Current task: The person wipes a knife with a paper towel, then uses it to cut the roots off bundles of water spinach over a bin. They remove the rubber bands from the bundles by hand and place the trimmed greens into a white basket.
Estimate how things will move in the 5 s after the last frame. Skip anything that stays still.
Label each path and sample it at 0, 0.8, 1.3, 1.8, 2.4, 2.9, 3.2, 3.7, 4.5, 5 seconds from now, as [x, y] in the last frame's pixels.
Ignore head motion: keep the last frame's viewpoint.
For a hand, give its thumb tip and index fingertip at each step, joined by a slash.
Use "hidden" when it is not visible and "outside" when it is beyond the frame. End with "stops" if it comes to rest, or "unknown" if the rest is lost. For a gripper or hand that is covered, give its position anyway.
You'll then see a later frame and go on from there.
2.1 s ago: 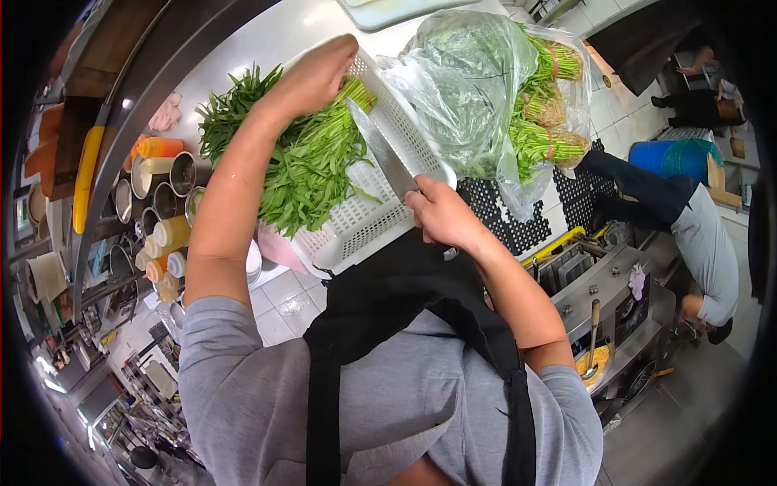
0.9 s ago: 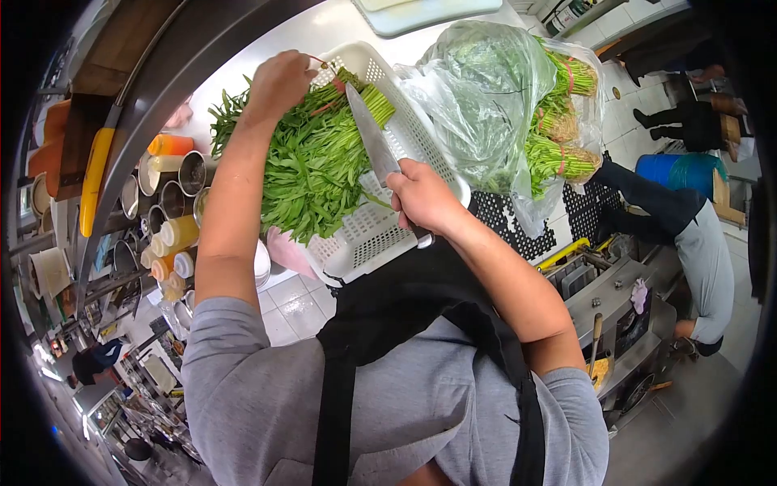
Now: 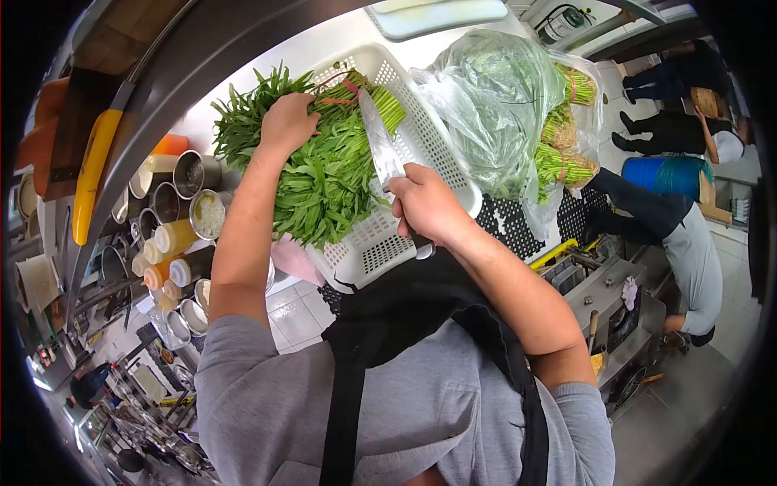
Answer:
large kitchen knife: [387, 164] [348, 159] [399, 187] [475, 187] [490, 203] [524, 187] [567, 170] [638, 173] [646, 142] [646, 142]
red band: [335, 95] [328, 103] [299, 115] [285, 108] [330, 59] [337, 48] [371, 46] [591, 84] [579, 111] [692, 131]
left hand: [313, 113]/[310, 101] [306, 107]/[312, 102] [280, 79]/[277, 74] [347, 80]/[327, 84] [315, 51]/[313, 53] [315, 39]/[312, 38] [330, 35]/[323, 32] [581, 71]/[575, 66] [592, 80]/[584, 80] [698, 100]/[686, 93]
right hand: [392, 182]/[392, 193] [338, 180]/[336, 185] [403, 212]/[400, 221] [492, 240]/[499, 237] [509, 256]/[510, 241] [540, 245]/[540, 229] [585, 225]/[581, 210] [635, 205]/[629, 200] [648, 160]/[646, 164] [647, 160]/[644, 163]

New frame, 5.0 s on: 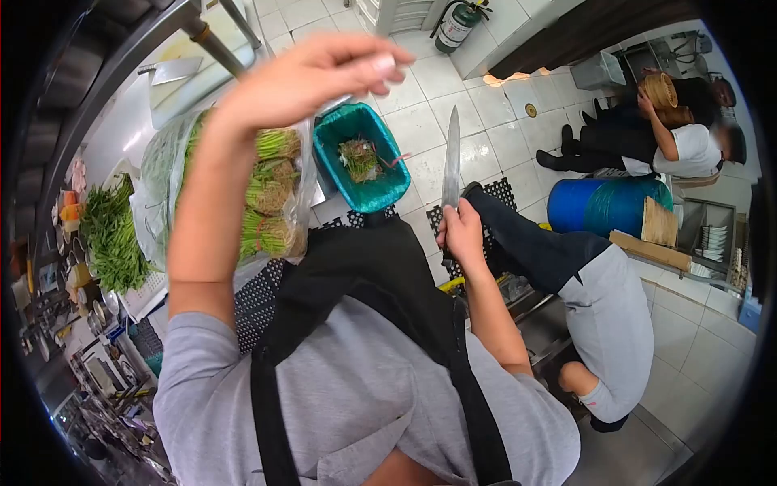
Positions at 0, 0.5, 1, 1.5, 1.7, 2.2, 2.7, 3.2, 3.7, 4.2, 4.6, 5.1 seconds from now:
large kitchen knife: [452, 176] [401, 173] [376, 190] [371, 187] [367, 181] [358, 174] [337, 178] [343, 188] [402, 212] [442, 169] [369, 155] [390, 167]
water spinach bundle: [261, 143] [261, 143] [261, 143] [261, 143] [261, 143] [230, 144] [218, 165] [213, 168] [348, 142] [395, 185] [374, 199] [363, 201]
red band: [252, 142] [252, 142] [252, 142] [252, 142] [252, 142] [252, 142] [233, 170] [233, 159] [407, 86] [394, 144] [372, 168] [361, 173]
left hand: [384, 66]/[400, 65] [66, 328]/[73, 249] [91, 334]/[87, 287] [114, 324]/[108, 290] [84, 373]/[67, 340] [242, 169]/[245, 122] [215, 194]/[231, 158] [224, 197]/[236, 140] [370, 147]/[402, 98] [395, 155]/[401, 147] [376, 174]/[381, 174] [367, 179]/[364, 177]
right hand: [446, 207]/[443, 213] [398, 207]/[396, 210] [378, 224]/[381, 232] [375, 225]/[378, 228] [372, 218]/[375, 221] [366, 218]/[372, 221] [351, 221]/[359, 217] [344, 211]/[345, 213] [398, 218]/[396, 223] [452, 190]/[451, 189] [398, 160]/[398, 159] [410, 173]/[413, 173]

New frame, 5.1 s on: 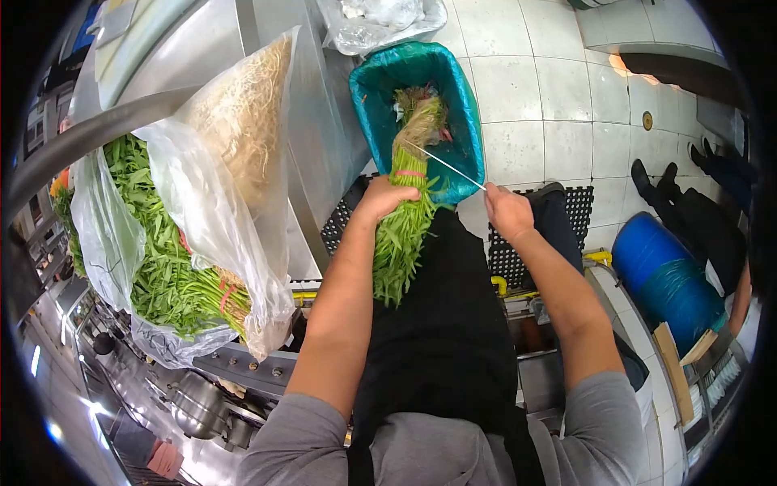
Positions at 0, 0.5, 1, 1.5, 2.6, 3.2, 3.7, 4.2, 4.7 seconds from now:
large kitchen knife: [459, 173] [449, 174] [412, 145] [467, 162] [328, 348] [123, 371] [132, 370] [125, 358] [121, 350]
water spinach bundle: [403, 219] [386, 222] [412, 225] [404, 226] [98, 428] [98, 327] [91, 332] [83, 330] [83, 330]
red band: [410, 174] [417, 182] [413, 170] [404, 174] hidden [89, 339] [84, 336] [87, 327] [90, 319]
left hand: [416, 193]/[415, 178] [420, 210]/[401, 184] [399, 190]/[416, 179] [387, 191]/[410, 184] [104, 413]/[81, 388] [125, 292]/[113, 271] [114, 283]/[114, 275] [117, 277]/[116, 276] [120, 272]/[120, 267]
right hand: [486, 195]/[490, 194] [483, 193]/[487, 191] [448, 176]/[449, 171] [490, 195]/[495, 196] [369, 395]/[383, 388] [151, 411]/[144, 393] [143, 396]/[143, 383] [131, 376]/[133, 373] [125, 365]/[128, 364]

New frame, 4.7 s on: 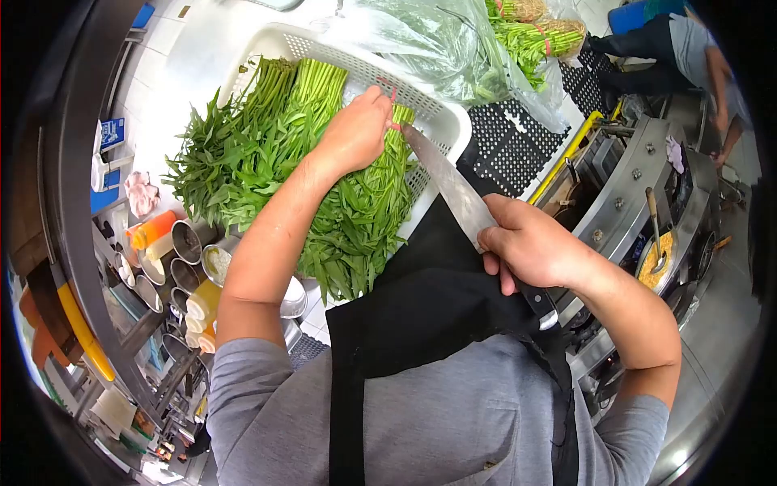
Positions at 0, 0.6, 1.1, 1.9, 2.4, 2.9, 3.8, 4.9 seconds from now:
large kitchen knife: [465, 207] [448, 207] [446, 212] [600, 173] [682, 168] [699, 144] [667, 32] outside
red band: [393, 124] [394, 123] [386, 114] [348, 61] outside outside hidden hidden
left hand: [385, 119]/[383, 113] [384, 122]/[381, 115] [375, 114]/[371, 111] [300, 47]/[295, 33] unknown
right hand: [488, 237]/[486, 240] [465, 233]/[464, 240] [466, 243]/[464, 248] [627, 247]/[608, 210] [691, 215]/[679, 190] [706, 173]/[697, 161] [688, 57]/[674, 45] outside

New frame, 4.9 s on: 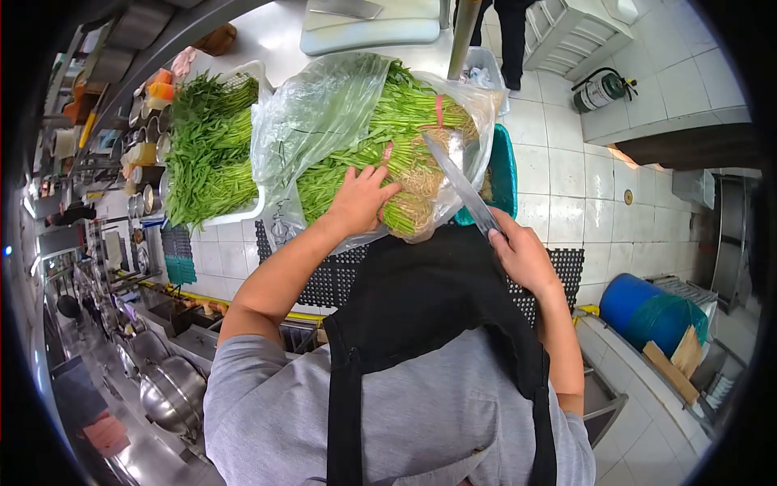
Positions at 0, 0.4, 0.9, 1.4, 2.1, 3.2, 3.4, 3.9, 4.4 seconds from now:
large kitchen knife: [467, 194] [495, 236] [492, 242] [462, 198] [435, 187] [598, 198] [555, 179] [492, 194] [488, 191]
water spinach bundle: [358, 198] [363, 193] [361, 187] [340, 179] [289, 115] [541, 192] [514, 215] [509, 219] [505, 220]
left hand: [376, 212]/[398, 188] [380, 199]/[399, 172] [380, 198]/[396, 168] [365, 202]/[377, 160] [346, 123]/[366, 84] [553, 161]/[554, 161] [516, 182]/[520, 184] [510, 191]/[512, 194] [510, 192]/[510, 194]
right hand: [496, 236]/[493, 209] [521, 274]/[515, 244] [525, 285]/[516, 254] [491, 232]/[481, 205] [453, 208]/[452, 210] [608, 222]/[606, 219] [576, 195]/[574, 190] [522, 190]/[512, 184] [519, 187]/[510, 183]

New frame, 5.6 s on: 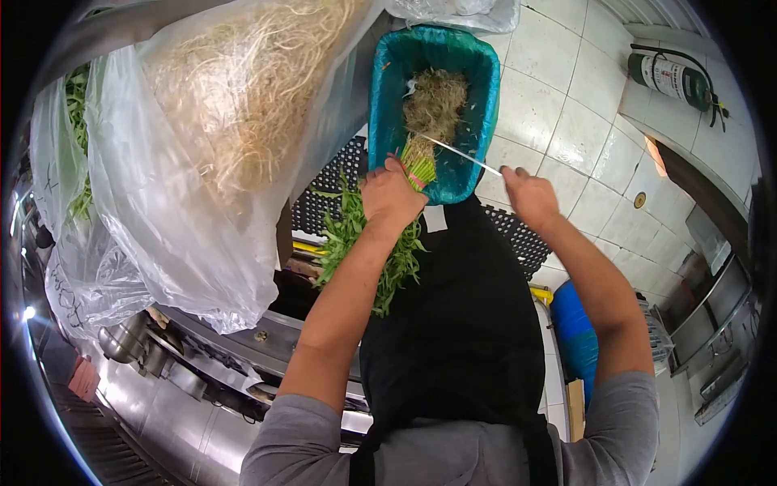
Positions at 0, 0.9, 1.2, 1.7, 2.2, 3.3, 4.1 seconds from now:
large kitchen knife: [471, 159] [443, 154] [410, 150] [492, 164] [510, 204] [434, 360] [315, 418]
water spinach bundle: [382, 225] [396, 232] [406, 241] [401, 237] [263, 368] [50, 218] hidden
left hand: [416, 190]/[391, 167] [415, 191]/[399, 171] [415, 187]/[437, 175] [406, 185]/[426, 172] [249, 362]/[264, 336] [62, 193]/[50, 155] unknown
right hand: [509, 187]/[505, 176] [481, 188]/[480, 178] [457, 177]/[453, 163] [519, 197]/[520, 192] [531, 245]/[534, 236] [415, 393]/[417, 394] [327, 440]/[333, 436]

